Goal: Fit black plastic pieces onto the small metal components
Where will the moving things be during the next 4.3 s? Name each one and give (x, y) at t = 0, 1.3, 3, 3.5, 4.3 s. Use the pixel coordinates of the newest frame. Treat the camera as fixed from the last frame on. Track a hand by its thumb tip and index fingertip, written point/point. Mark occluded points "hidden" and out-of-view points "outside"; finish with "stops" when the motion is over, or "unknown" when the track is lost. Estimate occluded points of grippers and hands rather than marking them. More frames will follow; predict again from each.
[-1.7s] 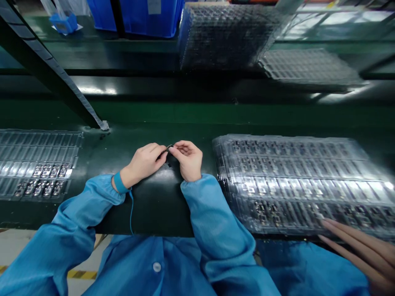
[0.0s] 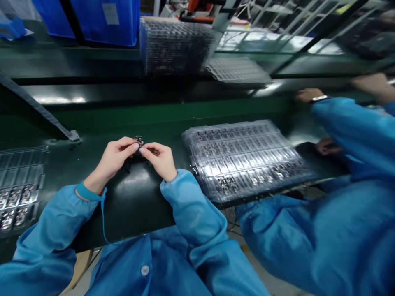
small metal component: (139, 142) (240, 186) hidden hidden hidden
left hand: (140, 146)/(141, 144) (127, 144)/(126, 142) (127, 150)/(127, 148) (127, 146)/(127, 143) (128, 145)/(129, 143)
right hand: (139, 149)/(141, 149) (244, 185)/(251, 191) (158, 225)/(157, 217) (226, 209)/(233, 200) (142, 159)/(139, 157)

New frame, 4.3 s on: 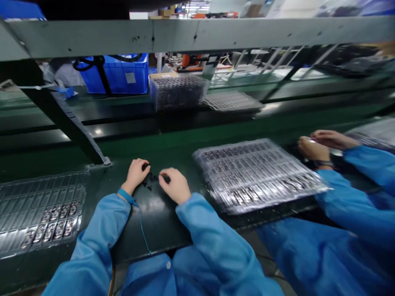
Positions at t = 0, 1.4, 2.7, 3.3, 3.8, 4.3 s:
small metal component: (160, 133) (135, 153) (145, 157) (146, 159) stops
left hand: (149, 166)/(149, 165) (138, 151)/(137, 152) (148, 161)/(146, 160) stops
right hand: (164, 176)/(161, 175) (144, 160)/(148, 151) (158, 169)/(157, 168) (160, 166)/(157, 163) (154, 170)/(151, 170) (157, 166)/(154, 167)

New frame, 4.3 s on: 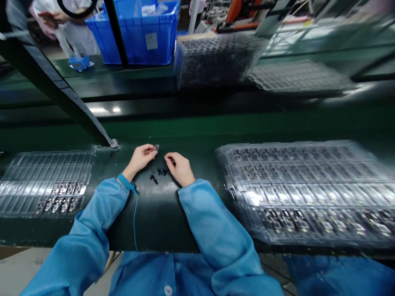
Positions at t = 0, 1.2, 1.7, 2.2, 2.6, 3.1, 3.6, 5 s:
small metal component: (157, 148) (165, 154) (164, 155) (164, 155) (164, 155) (164, 153) (160, 152) (383, 258)
left hand: (159, 152)/(157, 149) (162, 158)/(165, 156) (163, 159)/(165, 156) (164, 158)/(165, 156) (165, 158)/(165, 156) (164, 156)/(164, 153) (162, 155)/(162, 152) (161, 155)/(161, 154)
right hand: (166, 157)/(163, 157) (165, 156)/(169, 153) (165, 155)/(169, 153) (165, 156)/(169, 150) (166, 156)/(168, 150) (168, 153)/(169, 150) (162, 158)/(163, 156) (384, 263)/(386, 267)

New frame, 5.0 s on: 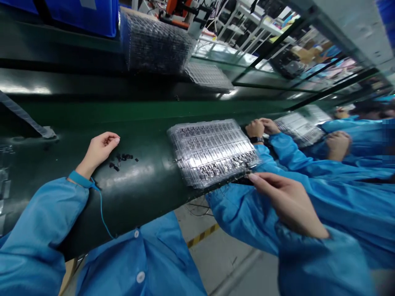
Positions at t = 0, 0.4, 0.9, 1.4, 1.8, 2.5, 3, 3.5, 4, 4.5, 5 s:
small metal component: (246, 174) (228, 170) (230, 170) hidden hidden hidden hidden hidden hidden hidden hidden
small black plastic piece: (136, 160) (136, 160) (136, 160) (136, 160) (135, 160) (130, 141) (130, 138) (122, 142) stops
right hand: (246, 176)/(246, 178) (228, 170)/(229, 173) (229, 169)/(233, 172) (152, 174)/(151, 173) (137, 159)/(136, 161) (130, 135)/(132, 133) (131, 138)/(130, 136) (126, 144)/(122, 139) (127, 145)/(125, 138) (126, 143)/(125, 140) (127, 142)/(122, 142)

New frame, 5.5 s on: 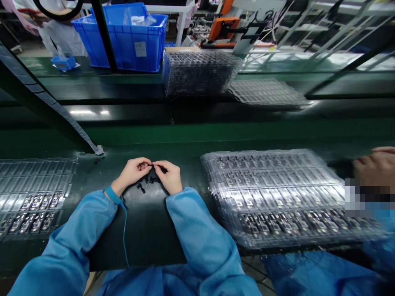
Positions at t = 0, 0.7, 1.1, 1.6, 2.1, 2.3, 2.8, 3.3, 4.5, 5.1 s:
small metal component: (173, 122) (173, 122) (173, 122) (173, 122) (173, 122) (173, 122) (173, 122) (173, 122) (143, 158) (151, 162)
small black plastic piece: (152, 165) (152, 163) (155, 163) (155, 163) (156, 163) (155, 163) (159, 161) (162, 159) (159, 161) (157, 161)
left hand: (151, 167)/(152, 165) (151, 168)/(152, 165) (151, 168)/(152, 166) (152, 169)/(150, 166) (150, 170)/(149, 167) (151, 169)/(151, 166) (147, 159)/(147, 157) (139, 130)/(137, 128) (146, 160)/(144, 151) (149, 167)/(152, 159)
right hand: (156, 165)/(152, 164) (155, 164)/(154, 161) (157, 164)/(155, 161) (156, 165)/(154, 163) (157, 166)/(154, 162) (157, 165)/(155, 162) (161, 161)/(160, 158) (163, 161)/(160, 157) (160, 162)/(159, 157) (158, 162)/(159, 159)

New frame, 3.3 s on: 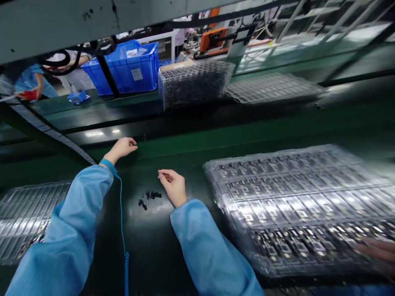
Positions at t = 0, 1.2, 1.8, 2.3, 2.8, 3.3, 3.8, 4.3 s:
small metal component: (145, 136) (138, 176) (145, 178) (144, 180) (144, 179) (146, 182) (146, 181) (142, 179)
small black plastic piece: (159, 173) (156, 176) (153, 176) (150, 178) stops
left hand: (137, 147)/(136, 146) (140, 176)/(140, 167) (147, 183)/(150, 174) (147, 183)/(150, 175) (146, 184)/(149, 176) (148, 186)/(151, 177) (148, 185)/(150, 177) (146, 183)/(148, 175)
right hand: (160, 175)/(157, 172) (156, 177)/(155, 172) (154, 177)/(156, 174) (151, 178)/(153, 176) stops

